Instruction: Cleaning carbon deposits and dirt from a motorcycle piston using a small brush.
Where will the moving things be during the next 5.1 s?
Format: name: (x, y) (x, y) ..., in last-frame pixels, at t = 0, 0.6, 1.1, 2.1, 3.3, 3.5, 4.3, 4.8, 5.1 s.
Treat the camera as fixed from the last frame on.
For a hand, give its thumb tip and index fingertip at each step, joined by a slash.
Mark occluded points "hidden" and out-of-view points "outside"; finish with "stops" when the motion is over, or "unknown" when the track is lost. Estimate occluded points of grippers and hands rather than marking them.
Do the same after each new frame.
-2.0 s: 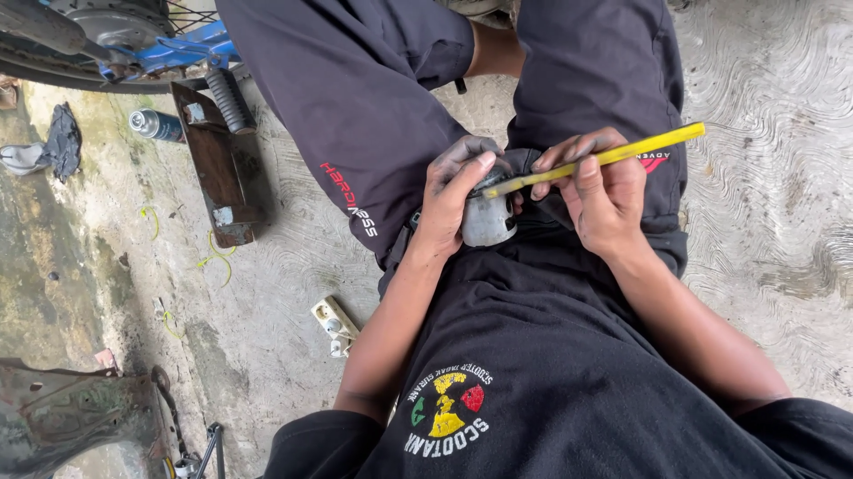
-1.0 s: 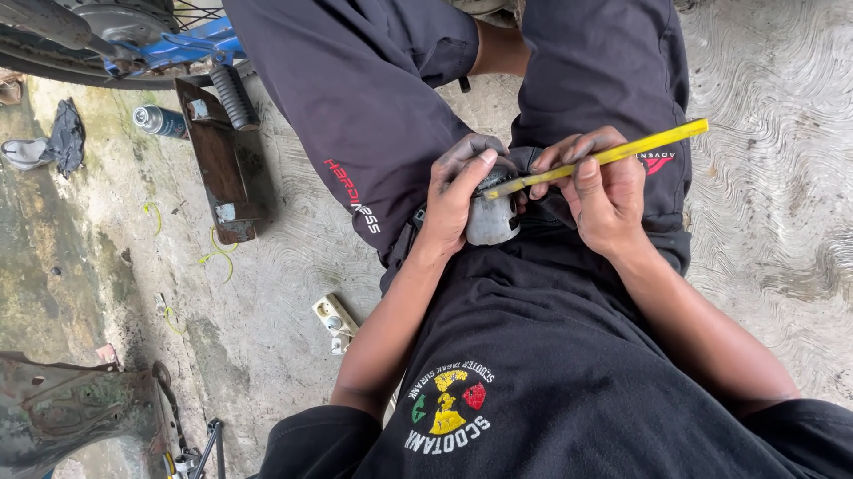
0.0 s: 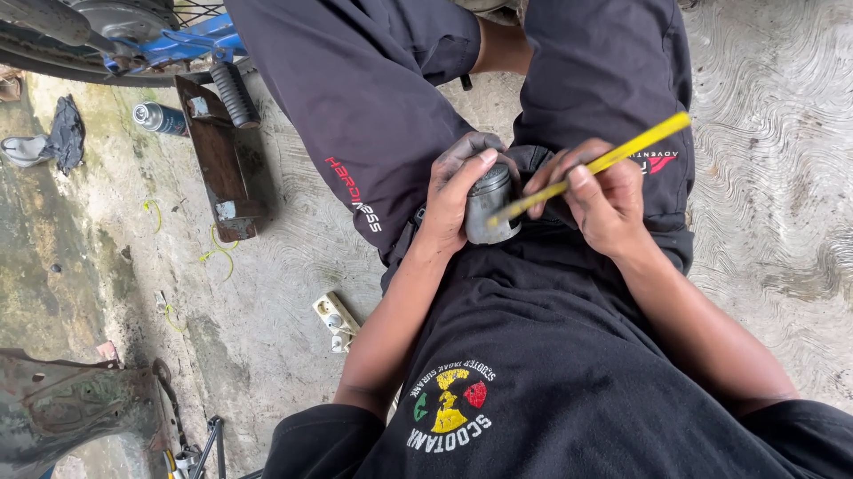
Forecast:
silver metal piston: (490, 205) (488, 198) (487, 196) (488, 203) (487, 197) (486, 196) (481, 195) (479, 193) (474, 191)
small yellow-handled brush: (589, 170) (591, 172) (582, 178) (582, 169) (587, 148) (588, 146) (582, 156) stops
left hand: (493, 154)/(504, 151) (489, 145)/(500, 148) (491, 140)/(501, 146) (484, 149)/(494, 150) (483, 166)/(485, 132) (482, 163)/(480, 131) (471, 154)/(489, 139) (467, 152)/(486, 134) (461, 150)/(481, 132)
right hand: (580, 168)/(563, 179) (579, 168)/(560, 183) (573, 171)/(556, 187) (579, 164)/(560, 174) (595, 140)/(575, 143) (597, 140)/(577, 140) (583, 151)/(570, 155) (576, 150)/(565, 158) (572, 150)/(558, 158)

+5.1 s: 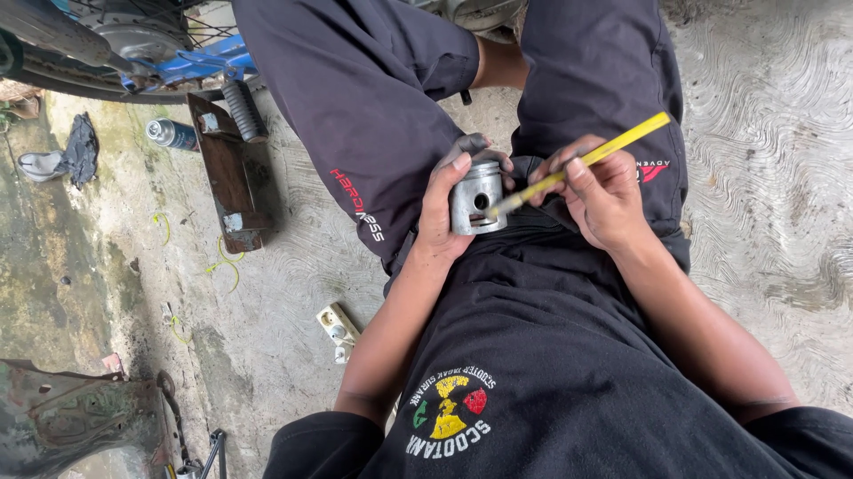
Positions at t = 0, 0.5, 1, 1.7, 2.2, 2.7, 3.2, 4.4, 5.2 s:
left hand: (466, 159)/(486, 142) (451, 151)/(475, 136) (448, 144)/(466, 130) (453, 149)/(468, 132) (456, 153)/(470, 135) stops

